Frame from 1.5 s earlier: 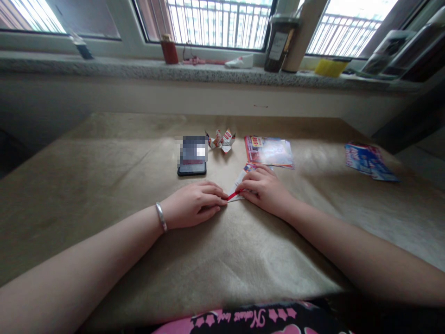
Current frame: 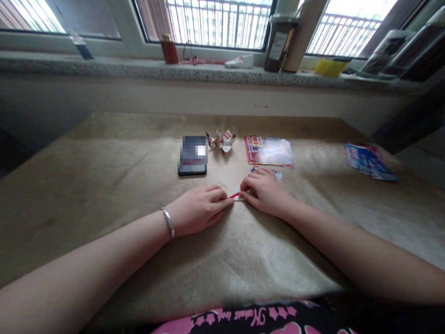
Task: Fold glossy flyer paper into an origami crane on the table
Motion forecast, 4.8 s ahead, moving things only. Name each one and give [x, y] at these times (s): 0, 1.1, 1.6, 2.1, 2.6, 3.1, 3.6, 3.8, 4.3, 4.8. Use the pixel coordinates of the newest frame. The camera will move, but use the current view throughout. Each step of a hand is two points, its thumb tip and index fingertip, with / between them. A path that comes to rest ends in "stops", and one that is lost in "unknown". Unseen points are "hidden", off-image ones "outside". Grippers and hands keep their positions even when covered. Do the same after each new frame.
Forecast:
left hand: [225, 210]/[235, 203] [223, 208]/[233, 205] [218, 206]/[230, 208] [224, 211]/[236, 204] [224, 210]/[236, 204] [224, 209]/[235, 204] [223, 209]/[230, 207] [223, 209]/[230, 207] [226, 212]/[235, 204] [218, 206]/[224, 208]
right hand: [239, 194]/[245, 194] [239, 193]/[244, 194] [239, 195]/[245, 194] [238, 195]/[242, 194] [239, 202]/[236, 202] [239, 201]/[235, 202] [243, 200]/[240, 202] [248, 199]/[243, 202] [245, 199]/[242, 203] [252, 199]/[245, 204]

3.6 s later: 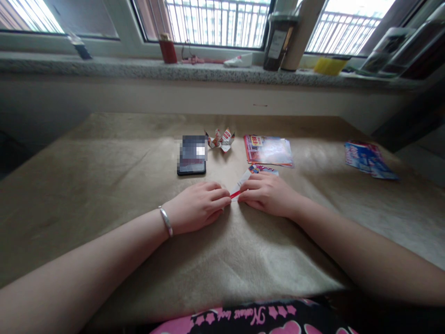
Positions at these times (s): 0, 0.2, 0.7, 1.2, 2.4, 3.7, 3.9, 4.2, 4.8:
right hand: [243, 199]/[240, 202] [248, 198]/[243, 202] [245, 199]/[242, 203] [252, 199]/[244, 203] [256, 195]/[252, 200] [261, 193]/[255, 197] [262, 193]/[258, 197] [265, 193]/[262, 197] [275, 191]/[271, 196]

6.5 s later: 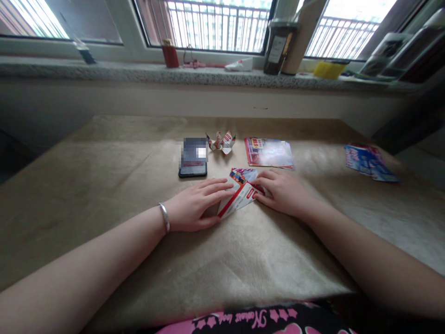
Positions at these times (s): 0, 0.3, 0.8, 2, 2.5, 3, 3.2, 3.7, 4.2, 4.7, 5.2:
glossy square flyer sheet with red border: [241, 190] [237, 193] [234, 195] [236, 201] [236, 204] [235, 204] [233, 203] [232, 201] [233, 190] stops
left hand: [220, 217]/[234, 196] [221, 227]/[235, 191] [230, 221]/[234, 194] [229, 217]/[230, 187] [224, 214]/[230, 174] [210, 210]/[215, 204] [206, 205]/[202, 204] [194, 203]/[196, 207] [208, 201]/[197, 204] [213, 192]/[208, 188] [211, 193]/[209, 189]
right hand: [254, 194]/[251, 186] [249, 194]/[243, 184] [246, 197]/[239, 180] [252, 204]/[255, 200] [255, 217]/[240, 184] [260, 214]/[246, 199] [261, 213]/[248, 203] [259, 204]/[252, 202] [259, 199]/[262, 202] [246, 195]/[252, 186] [256, 192]/[254, 187]

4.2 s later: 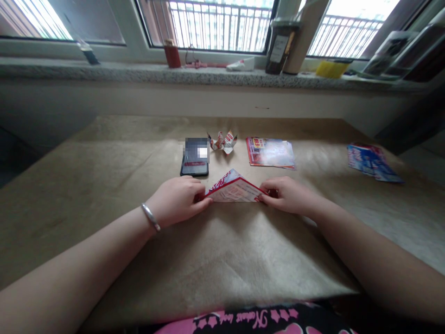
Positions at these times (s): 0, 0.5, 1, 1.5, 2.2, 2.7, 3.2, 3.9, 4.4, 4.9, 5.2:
left hand: [210, 200]/[199, 203] [214, 191]/[210, 187] [212, 192]/[210, 188] [217, 196]/[219, 180] [223, 212]/[237, 208] [222, 227]/[241, 212] [224, 232]/[244, 213] [222, 233]/[246, 216] [224, 236]/[245, 218] [226, 237]/[247, 216] [227, 237]/[247, 215]
right hand: [260, 198]/[263, 202] [247, 194]/[254, 186] [257, 191]/[256, 187] [256, 190]/[254, 187] [256, 199]/[250, 201] [258, 203]/[252, 199] [252, 200]/[249, 201] [249, 198]/[247, 199] [253, 193]/[250, 195] [252, 187]/[250, 188] [254, 183]/[251, 185]

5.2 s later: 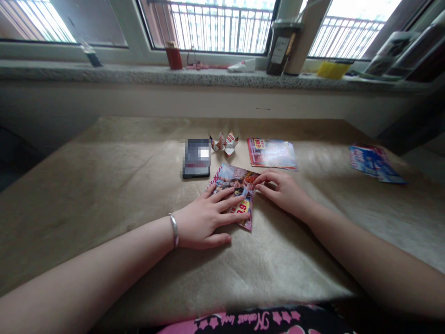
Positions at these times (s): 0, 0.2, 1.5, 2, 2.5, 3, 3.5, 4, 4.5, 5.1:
glossy square flyer sheet with red border: [236, 192] [236, 192] [239, 188] [240, 186] [242, 184] [239, 184] [240, 187] [241, 195] stops
left hand: [231, 241]/[251, 218] [230, 241]/[251, 217] [231, 243]/[252, 220] [228, 236]/[246, 212] [228, 231]/[244, 209] [228, 231]/[243, 210] [228, 230]/[242, 210] [227, 214]/[241, 190] [230, 213]/[237, 195] [228, 216]/[238, 199]
right hand: [257, 185]/[255, 187] [257, 185]/[254, 187] [258, 178]/[268, 184] [263, 173]/[265, 180] [263, 174]/[269, 179] [259, 186]/[263, 186] [258, 189]/[259, 188] [255, 192]/[254, 187] [252, 193]/[246, 186] [252, 193]/[246, 187]

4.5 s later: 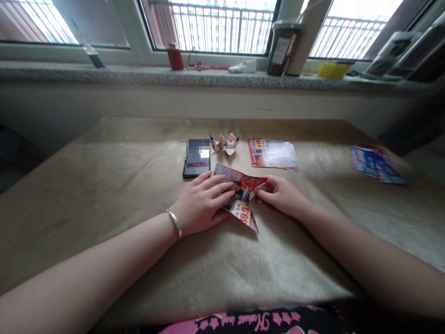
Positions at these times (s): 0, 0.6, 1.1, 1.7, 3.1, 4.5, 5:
glossy square flyer sheet with red border: [241, 195] [241, 194] [239, 192] [238, 197] [238, 191] [241, 189] [232, 173]
left hand: [231, 212]/[238, 194] [229, 215]/[239, 198] [229, 204]/[235, 187] [226, 200]/[235, 179] [222, 193]/[230, 179] [224, 192]/[230, 188] [217, 186]/[223, 166]
right hand: [253, 192]/[247, 186] [252, 192]/[247, 187] [252, 197]/[245, 191] [251, 199]/[246, 199] [251, 205]/[245, 196] [254, 193]/[249, 189] [248, 169]/[247, 173]

